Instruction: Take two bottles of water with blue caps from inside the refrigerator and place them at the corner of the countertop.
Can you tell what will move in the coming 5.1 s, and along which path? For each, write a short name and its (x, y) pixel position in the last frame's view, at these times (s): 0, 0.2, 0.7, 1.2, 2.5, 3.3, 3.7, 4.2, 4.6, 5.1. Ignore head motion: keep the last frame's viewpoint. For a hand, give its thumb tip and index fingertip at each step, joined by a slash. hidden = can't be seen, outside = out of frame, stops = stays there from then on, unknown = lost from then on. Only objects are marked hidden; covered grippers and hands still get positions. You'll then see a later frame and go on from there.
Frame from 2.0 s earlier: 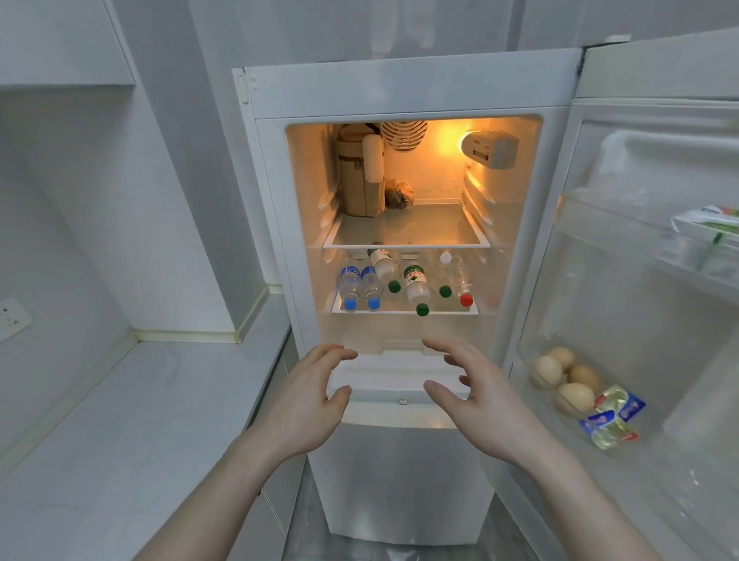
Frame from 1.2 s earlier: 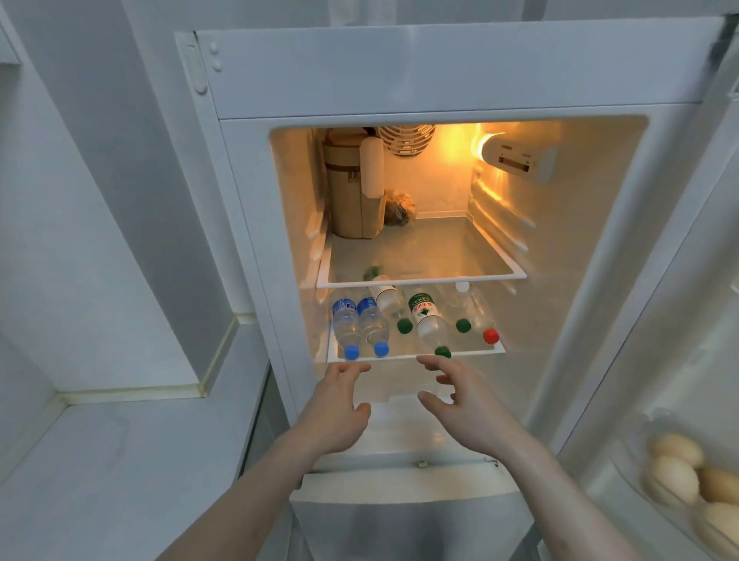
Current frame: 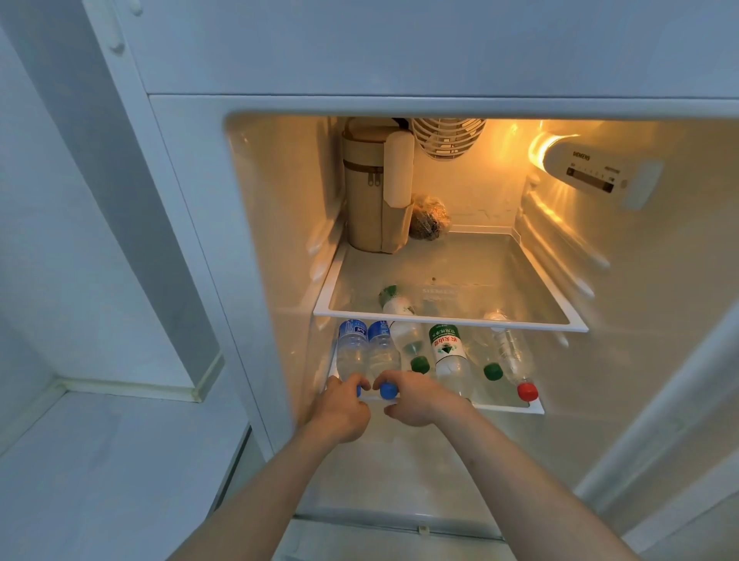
blue-capped water bottle: (352, 352) (353, 351) (344, 352) (336, 373) outside outside outside hidden hidden hidden
blue-capped water bottle: (382, 354) (388, 353) (395, 350) (394, 377) (283, 559) outside outside outside hidden hidden
left hand: (357, 399)/(367, 384) (358, 395)/(369, 380) (353, 378)/(359, 367) (343, 397)/(345, 384) (197, 556)/(193, 548) outside outside unknown
right hand: (387, 410)/(376, 384) (387, 408)/(384, 383) (402, 363)/(403, 360) (405, 383)/(409, 380) (261, 527)/(265, 518) outside outside outside unknown

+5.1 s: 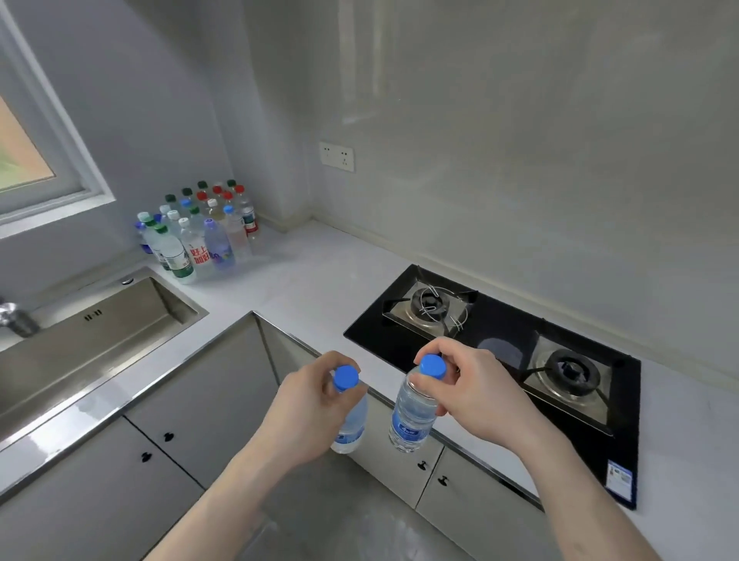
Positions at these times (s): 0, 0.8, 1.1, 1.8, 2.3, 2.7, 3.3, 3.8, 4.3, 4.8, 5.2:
blue-capped water bottle: (350, 415) (277, 310) (281, 258) (266, 225) (246, 210) (244, 205) (245, 204) (241, 209) stops
blue-capped water bottle: (416, 408) (326, 302) (327, 252) (306, 223) (279, 209) (269, 206) (269, 205) (269, 201) (260, 200) (249, 201) (251, 207)
left hand: (357, 385)/(352, 382) (280, 292)/(277, 288) (283, 246)/(279, 243) (271, 214)/(268, 212) (252, 200)/(250, 199) (248, 195)/(249, 194) (248, 194)/(248, 191) (244, 201)/(240, 199) (238, 198)/(235, 199) stops
right hand: (414, 373)/(421, 367) (314, 278)/(322, 275) (314, 233)/(323, 232) (298, 209)/(303, 208) (276, 198)/(281, 196) (270, 198)/(272, 195) (270, 197)/(272, 194) (268, 193)/(270, 192) (258, 189)/(261, 190) (247, 191)/(247, 192) (250, 197)/(250, 197)

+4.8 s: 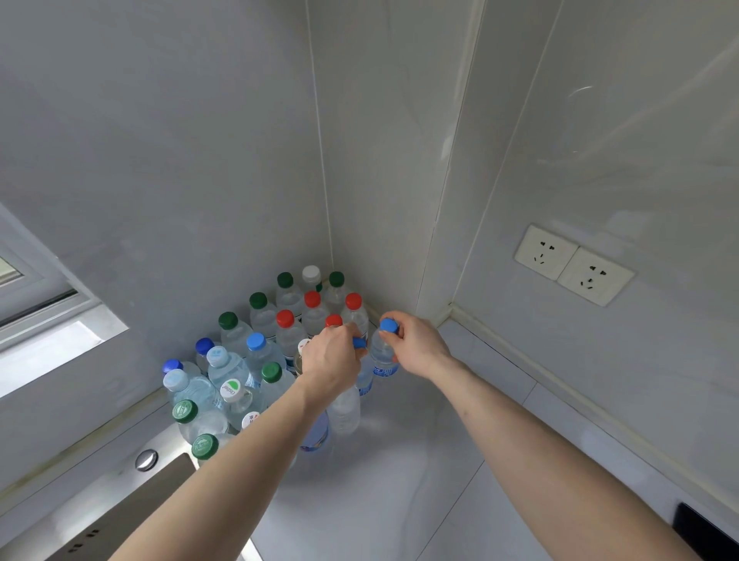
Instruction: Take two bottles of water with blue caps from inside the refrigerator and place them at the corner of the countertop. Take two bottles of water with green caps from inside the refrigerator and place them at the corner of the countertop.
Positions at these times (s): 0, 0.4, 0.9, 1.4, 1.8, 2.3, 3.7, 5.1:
left hand: (357, 343)/(356, 334) (357, 341)/(356, 334) (359, 340)/(355, 333) (358, 339)/(356, 334) (341, 364)/(345, 344) (424, 482)/(444, 458) unknown
right hand: (383, 329)/(381, 327) (385, 333)/(380, 325) (390, 326)/(386, 329) (390, 332)/(388, 312) (406, 365)/(400, 330) (519, 523)/(516, 466) unknown

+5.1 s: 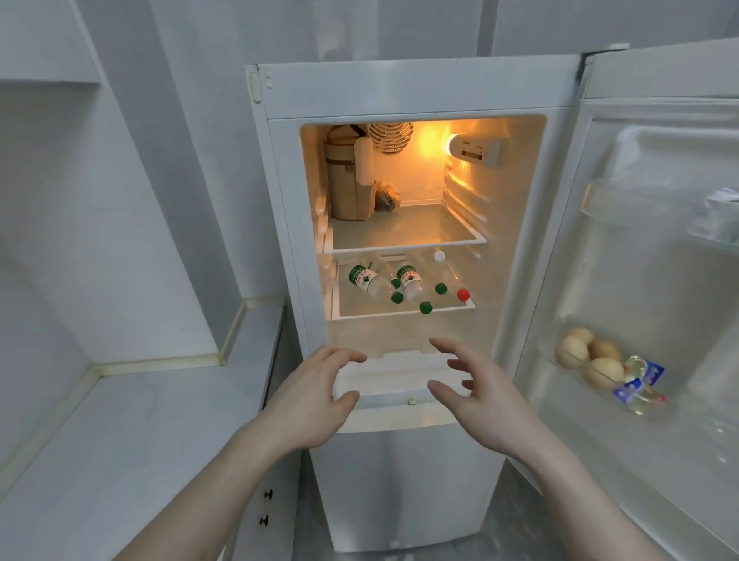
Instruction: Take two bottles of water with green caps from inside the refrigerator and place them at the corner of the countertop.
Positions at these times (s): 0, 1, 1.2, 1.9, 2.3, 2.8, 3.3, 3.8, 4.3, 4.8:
green-capped water bottle with green and white label: (372, 282) (372, 282) (375, 283) (370, 290) (367, 292) (373, 288) (365, 339) (294, 452) outside outside
green-capped water bottle with green and white label: (413, 286) (413, 286) (415, 283) (413, 288) (416, 293) (422, 283) (416, 338) (357, 412) (254, 477) outside
left hand: (357, 385)/(366, 352) (402, 306)/(408, 281) (398, 309)/(404, 285) (384, 323)/(389, 305) (385, 324)/(386, 303) (382, 283)/(381, 276) (368, 312)/(365, 308) (291, 425)/(287, 423) (185, 545)/(179, 544) outside
right hand: (433, 380)/(432, 338) (419, 308)/(421, 291) (418, 309)/(418, 294) (412, 317)/(411, 303) (414, 320)/(413, 308) (425, 289)/(427, 277) (403, 305)/(405, 299) (343, 383)/(341, 376) (233, 463)/(228, 455) outside

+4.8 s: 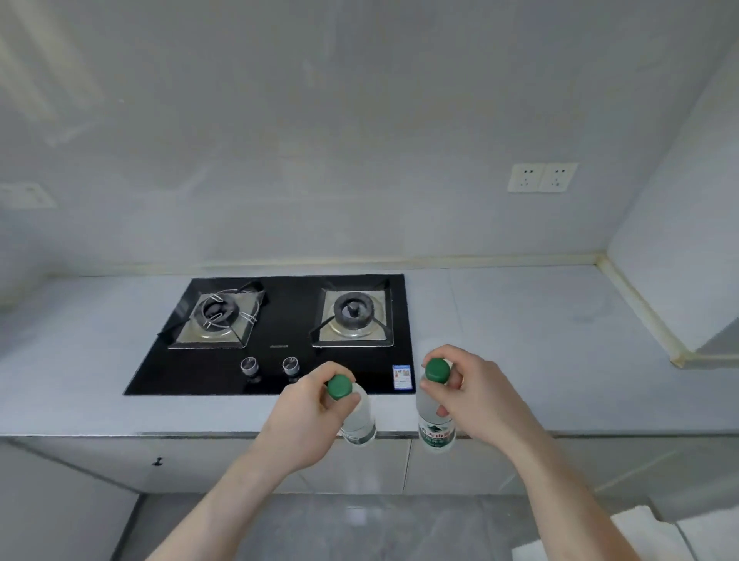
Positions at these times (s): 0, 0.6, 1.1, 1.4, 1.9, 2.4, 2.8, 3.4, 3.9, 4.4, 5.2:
green-capped water bottle with green and white label: (354, 414) (114, 442) outside outside outside outside outside outside outside outside outside
green-capped water bottle with green and white label: (435, 409) (191, 417) outside outside outside outside outside outside outside outside outside
left hand: (356, 395)/(354, 390) (131, 413)/(126, 410) outside outside outside outside outside outside outside outside outside
right hand: (424, 380)/(425, 374) (198, 383)/(194, 374) outside outside outside outside outside outside outside outside outside

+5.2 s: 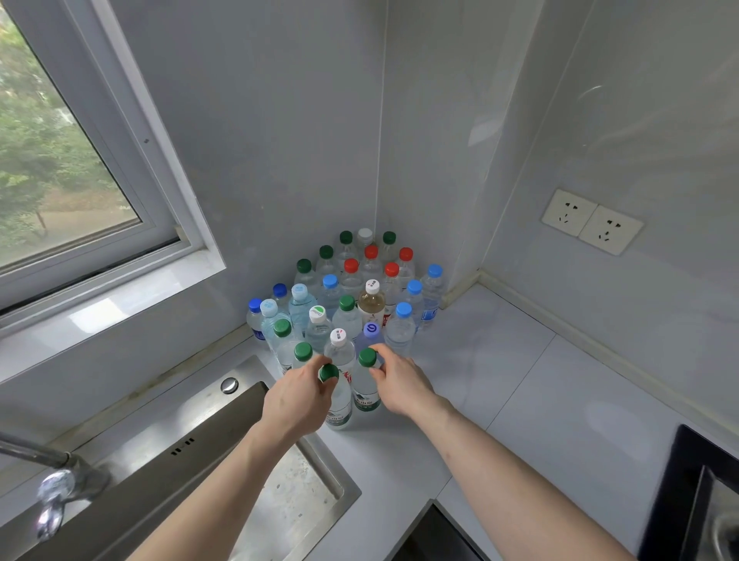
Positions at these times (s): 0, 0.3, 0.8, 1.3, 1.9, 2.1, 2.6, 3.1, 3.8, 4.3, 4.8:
left hand: (333, 370)/(330, 358) (336, 362)/(336, 346) (487, 407)/(499, 393) outside unknown
right hand: (372, 365)/(368, 354) (394, 378)/(392, 344) (544, 455)/(543, 410) outside unknown

